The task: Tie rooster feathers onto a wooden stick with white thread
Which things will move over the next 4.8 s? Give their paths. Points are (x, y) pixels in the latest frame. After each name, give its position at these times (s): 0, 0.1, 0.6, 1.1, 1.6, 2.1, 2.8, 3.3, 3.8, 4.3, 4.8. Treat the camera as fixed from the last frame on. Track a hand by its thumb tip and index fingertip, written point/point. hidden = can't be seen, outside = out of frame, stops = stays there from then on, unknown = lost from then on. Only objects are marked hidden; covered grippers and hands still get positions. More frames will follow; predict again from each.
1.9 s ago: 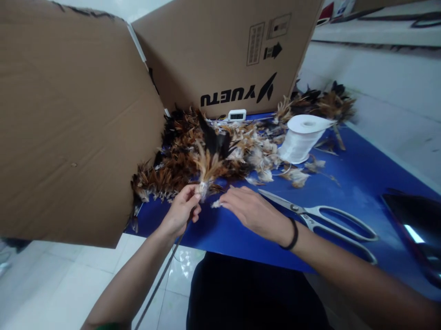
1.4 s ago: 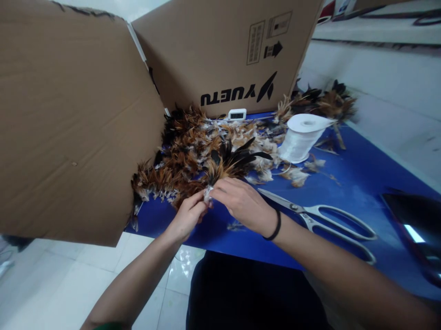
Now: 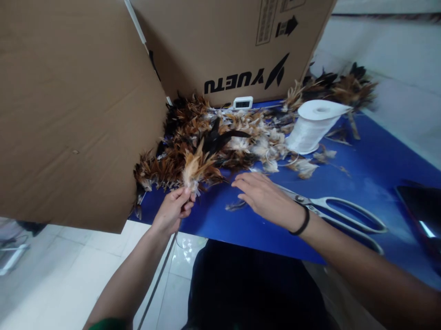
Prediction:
wooden stick with bunch of rooster feathers: (192, 176) (178, 173) (138, 178) (127, 175) (114, 179) (132, 170) (148, 165) (159, 161) (178, 160) (197, 162) (207, 168)
small white-based feather tuft: hidden hidden hidden hidden hidden hidden (198, 154) (205, 158) (215, 163) (204, 181) (208, 186)
left hand: (192, 188)/(192, 198) (181, 186)/(181, 196) (143, 192)/(144, 198) (132, 191)/(134, 196) (119, 194)/(124, 195) (136, 186)/(138, 191) (151, 181)/(153, 188) (162, 177)/(163, 184) (179, 174)/(181, 182) (197, 178)/(199, 187) (208, 184)/(210, 191)
right hand: (238, 192)/(233, 191) (229, 190)/(223, 188) (177, 196)/(182, 194) (172, 181)/(171, 184) (169, 169)/(170, 171) (214, 168)/(209, 172) (204, 154)/(202, 155) (212, 173)/(214, 175) (222, 170)/(227, 168) (218, 176)/(208, 181) (215, 181)/(213, 190)

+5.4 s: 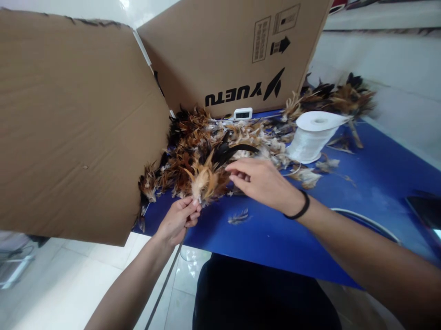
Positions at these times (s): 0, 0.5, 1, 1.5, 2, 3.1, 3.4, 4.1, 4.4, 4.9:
wooden stick with bunch of rooster feathers: (201, 185) (166, 187) (188, 191) (199, 203) (202, 203) (151, 186) (153, 186) (179, 182) (186, 185) (188, 185)
small white-based feather tuft: hidden (231, 192) (197, 189) hidden hidden hidden hidden hidden hidden hidden
brown feather tuft: hidden hidden hidden hidden hidden hidden (194, 178) (196, 185) (200, 187) (203, 188)
left hand: (202, 200)/(198, 209) (172, 203)/(167, 207) (178, 203)/(184, 199) (190, 209)/(196, 212) (197, 209)/(202, 208) (151, 200)/(150, 208) (155, 200)/(153, 207) (180, 200)/(174, 204) (186, 201)/(181, 207) (189, 200)/(186, 211)
right hand: (234, 176)/(225, 176) (237, 193)/(237, 193) (207, 186)/(201, 191) (197, 201)/(201, 206) (201, 199)/(205, 205) (203, 184)/(202, 187) (200, 178)/(201, 180) (195, 191)/(191, 191) (202, 191)/(195, 193) (207, 194)/(198, 193)

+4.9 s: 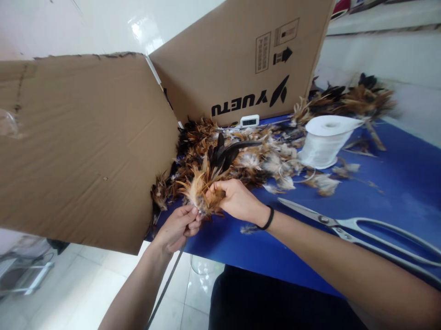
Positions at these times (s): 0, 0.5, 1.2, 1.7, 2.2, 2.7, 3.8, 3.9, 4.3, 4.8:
wooden stick with bunch of rooster feathers: (198, 193) (202, 192) (221, 198) (228, 198) (227, 202) (160, 198) (221, 201) (226, 204) (235, 215) (241, 227)
small white-based feather tuft: hidden hidden hidden hidden hidden hidden (210, 187) (213, 195) (223, 206) (229, 219)
left hand: (200, 209)/(197, 219) (202, 205)/(200, 214) (218, 212)/(215, 224) (223, 210)/(222, 222) (217, 215)/(217, 225) (164, 212)/(161, 222) (209, 215)/(218, 212) (213, 216)/(222, 208) (218, 224)/(227, 218) (220, 230)/(231, 227)
right hand: (218, 202)/(209, 202) (229, 201)/(229, 190) (223, 204)/(224, 205) (227, 203)/(229, 203) (233, 219)/(234, 208) (222, 191)/(215, 194) (228, 183)/(218, 187) (226, 191)/(219, 199) (236, 200)/(231, 208) (244, 209)/(236, 222)

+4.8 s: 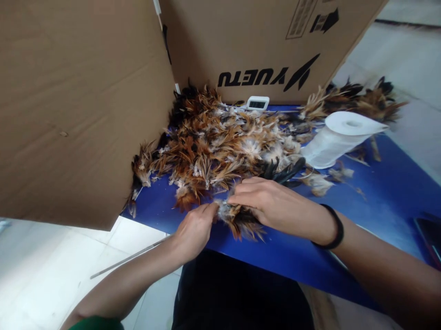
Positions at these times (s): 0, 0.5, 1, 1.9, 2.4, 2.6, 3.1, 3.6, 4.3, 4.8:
wooden stick with bunch of rooster feathers: (231, 214) (232, 214) (215, 196) (213, 197) (209, 212) (204, 213) (167, 187) (163, 166) (242, 148) (246, 150)
left hand: (208, 215)/(219, 213) (211, 213)/(223, 199) (210, 207)/(206, 220) (212, 214)/(209, 225) (200, 220)/(199, 226) (202, 221)/(199, 229) (172, 207)/(165, 218) (168, 186)/(161, 196) (240, 164)/(229, 173) (246, 165)/(235, 172)
right hand: (242, 199)/(230, 211) (235, 202)/(230, 210) (278, 181)/(260, 176) (220, 217)/(221, 231) (217, 220)/(212, 235) (214, 220)/(211, 236) (244, 215)/(236, 209) (250, 226)/(246, 218) (309, 175)/(295, 173) (309, 168)/(304, 172)

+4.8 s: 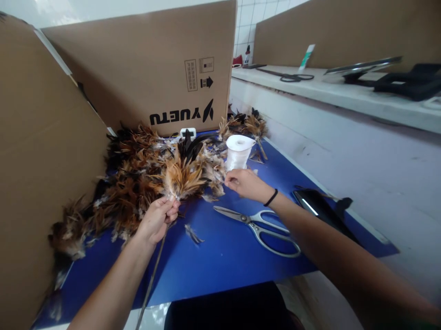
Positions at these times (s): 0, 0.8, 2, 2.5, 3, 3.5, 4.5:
wooden stick with bunch of rooster feathers: (178, 183) (178, 187) (194, 196) (201, 199) (204, 209) (229, 252) (198, 207)
white ribbon thread: hidden hidden (196, 229) (200, 215) (205, 223) (206, 243) (205, 237)
left hand: (181, 198)/(175, 206) (180, 202)/(176, 211) (196, 207)/(192, 220) (203, 212)/(196, 225) (202, 220)/(197, 234) (218, 256)/(214, 278) (195, 221)/(187, 237)

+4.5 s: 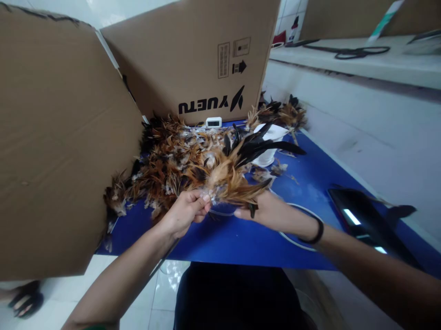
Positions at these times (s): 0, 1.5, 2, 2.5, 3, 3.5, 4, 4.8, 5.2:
wooden stick with bunch of rooster feathers: (219, 185) (242, 194) (241, 196) (239, 195) (231, 189) (232, 192) (237, 194) (229, 193) (228, 191)
white ribbon thread: (223, 214) hidden hidden hidden (224, 208) (232, 221) (237, 230) (238, 208) (239, 210)
left hand: (215, 195)/(207, 210) (227, 204)/(227, 215) (230, 210)/(225, 216) (222, 210)/(226, 215) (227, 198)/(220, 206) (231, 203)/(225, 213) (239, 209)/(235, 216) (228, 206)/(220, 213) (228, 202)/(217, 209)
right hand: (237, 207)/(235, 204) (229, 195)/(230, 203) (228, 199)/(227, 202) (228, 200)/(231, 206) (227, 208)/(228, 197) (233, 202)/(234, 205) (237, 205)/(239, 214) (251, 202)/(251, 190) (255, 211)/(251, 205)

